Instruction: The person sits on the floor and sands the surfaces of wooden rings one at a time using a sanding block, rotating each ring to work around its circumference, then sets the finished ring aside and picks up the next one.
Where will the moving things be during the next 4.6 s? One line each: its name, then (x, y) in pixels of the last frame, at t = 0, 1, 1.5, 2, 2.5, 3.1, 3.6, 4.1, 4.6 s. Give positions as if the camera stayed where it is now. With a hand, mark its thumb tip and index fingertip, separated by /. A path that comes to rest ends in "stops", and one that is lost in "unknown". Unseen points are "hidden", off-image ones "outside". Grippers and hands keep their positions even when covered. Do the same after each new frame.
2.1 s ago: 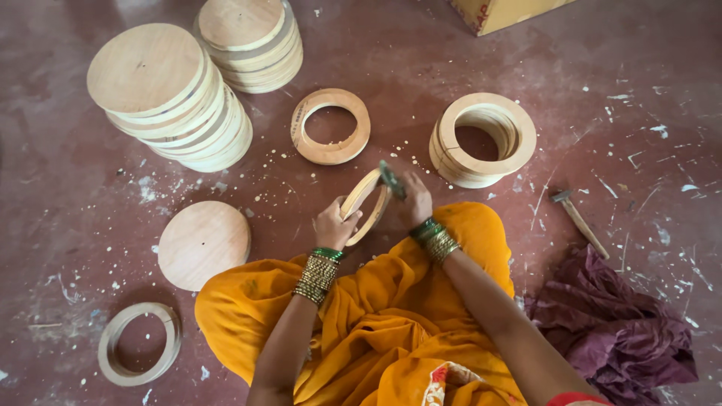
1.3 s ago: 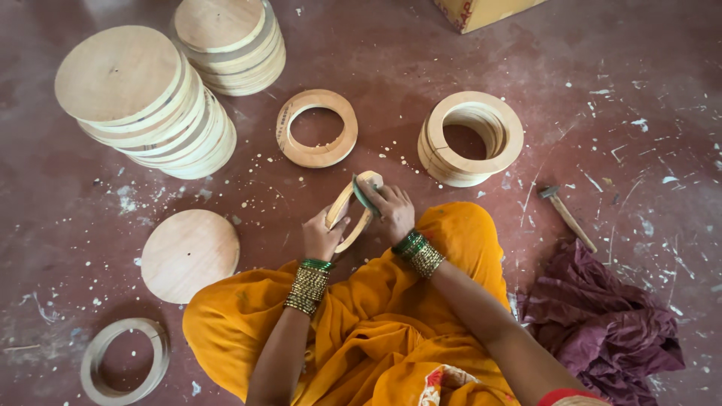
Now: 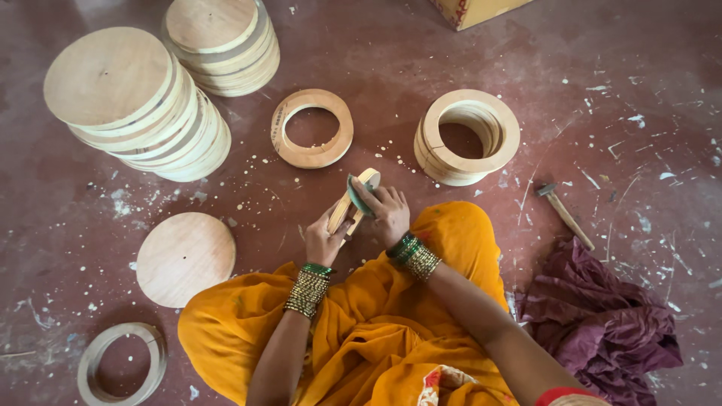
green sanding block: (360, 196) (393, 188) (394, 188) (374, 185) (359, 201) (360, 198) (364, 191) (370, 191) (354, 240)
left hand: (348, 222)/(340, 201) (346, 220)/(339, 199) (349, 221)/(342, 200) (345, 219)/(337, 204) (349, 220)/(338, 196) (355, 223)/(345, 197) (356, 217)/(345, 190) (341, 212)/(330, 192) (337, 210)/(327, 191)
right hand: (370, 210)/(363, 178) (390, 191)/(387, 168) (387, 197)/(391, 164) (373, 205)/(373, 169) (367, 211)/(357, 181) (370, 207)/(361, 178) (375, 204)/(364, 170) (376, 200)/(369, 178) (364, 240)/(341, 233)

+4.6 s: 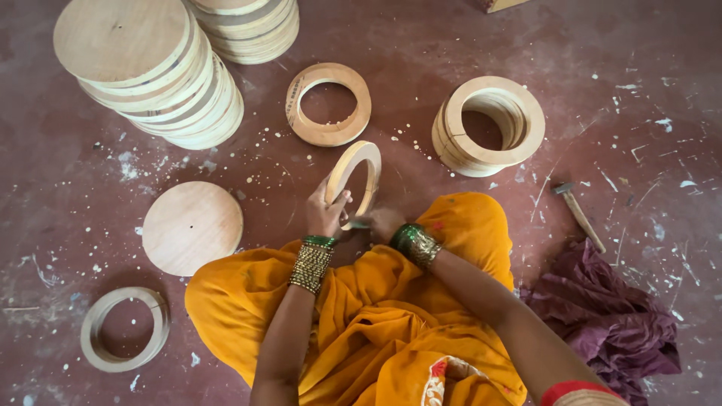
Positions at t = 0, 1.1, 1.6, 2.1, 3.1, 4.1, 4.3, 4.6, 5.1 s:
wooden ring: (354, 185) (368, 192) (373, 188) (379, 178) (363, 177) (357, 177) (350, 179) (356, 184) (353, 202)
green sanding block: (360, 223) (354, 228) (380, 210) (362, 214) (355, 222) (354, 213) (356, 200) (415, 161) (378, 185)
left hand: (347, 191)/(338, 171) (345, 187)/(338, 166) (363, 198)/(345, 166) (359, 193)/(356, 170) (357, 190)/(347, 166) (348, 188)/(336, 176) (337, 186)/(330, 177) (336, 192)/(325, 173) (315, 190)/(320, 164)
right hand: (371, 224)/(348, 215) (361, 242)/(343, 223) (372, 197)/(364, 190) (356, 214)/(342, 202) (357, 234)/(335, 217) (362, 216)/(343, 202) (373, 209)/(347, 186) (403, 164)/(406, 143) (377, 205)/(359, 179)

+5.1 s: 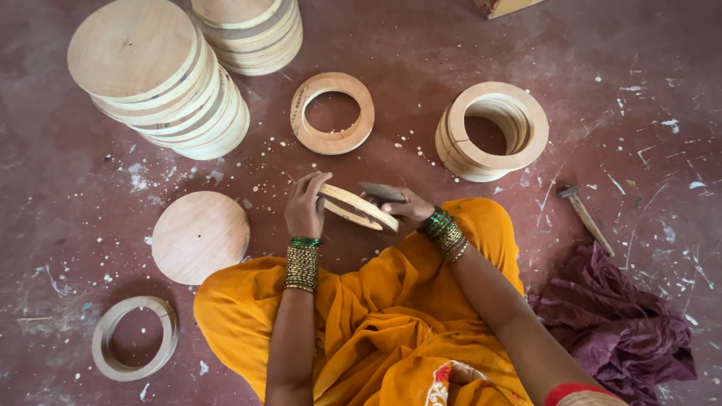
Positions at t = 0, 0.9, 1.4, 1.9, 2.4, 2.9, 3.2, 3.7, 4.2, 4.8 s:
wooden ring: (358, 209) (428, 113) (496, 116) (498, 120) (498, 119) (496, 117) (424, 144) (370, 188) (366, 163) (496, 112)
green sanding block: (382, 192) (452, 155) (480, 147) (501, 139) (487, 148) (493, 143) (438, 185) (412, 153) (363, 212) (482, 152)
left hand: (320, 197)/(325, 172) (325, 200)/(302, 167) (327, 206)/(306, 172) (331, 208)/(313, 173) (333, 209)/(315, 173) (339, 204)/(322, 168) (369, 208)/(355, 171) (350, 193)/(349, 186) (339, 193)/(336, 174) (345, 201)/(333, 179)
right hand: (382, 211)/(364, 186) (435, 174)/(445, 140) (484, 158)/(482, 133) (485, 159)/(499, 129) (481, 166)/(489, 137) (486, 157)/(492, 130) (444, 191)/(432, 170) (394, 183)/(404, 143) (375, 218)/(364, 196) (487, 157)/(483, 139)

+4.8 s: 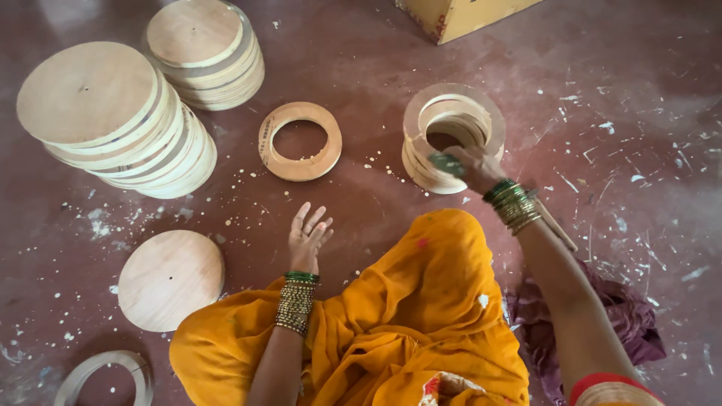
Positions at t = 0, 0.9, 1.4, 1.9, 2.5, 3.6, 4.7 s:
right hand: (452, 169)/(446, 152) (463, 180)/(455, 157) (463, 178)/(457, 161) (458, 187)/(454, 162) (455, 176)/(451, 160) (455, 177)/(451, 159) (450, 174)/(448, 154)

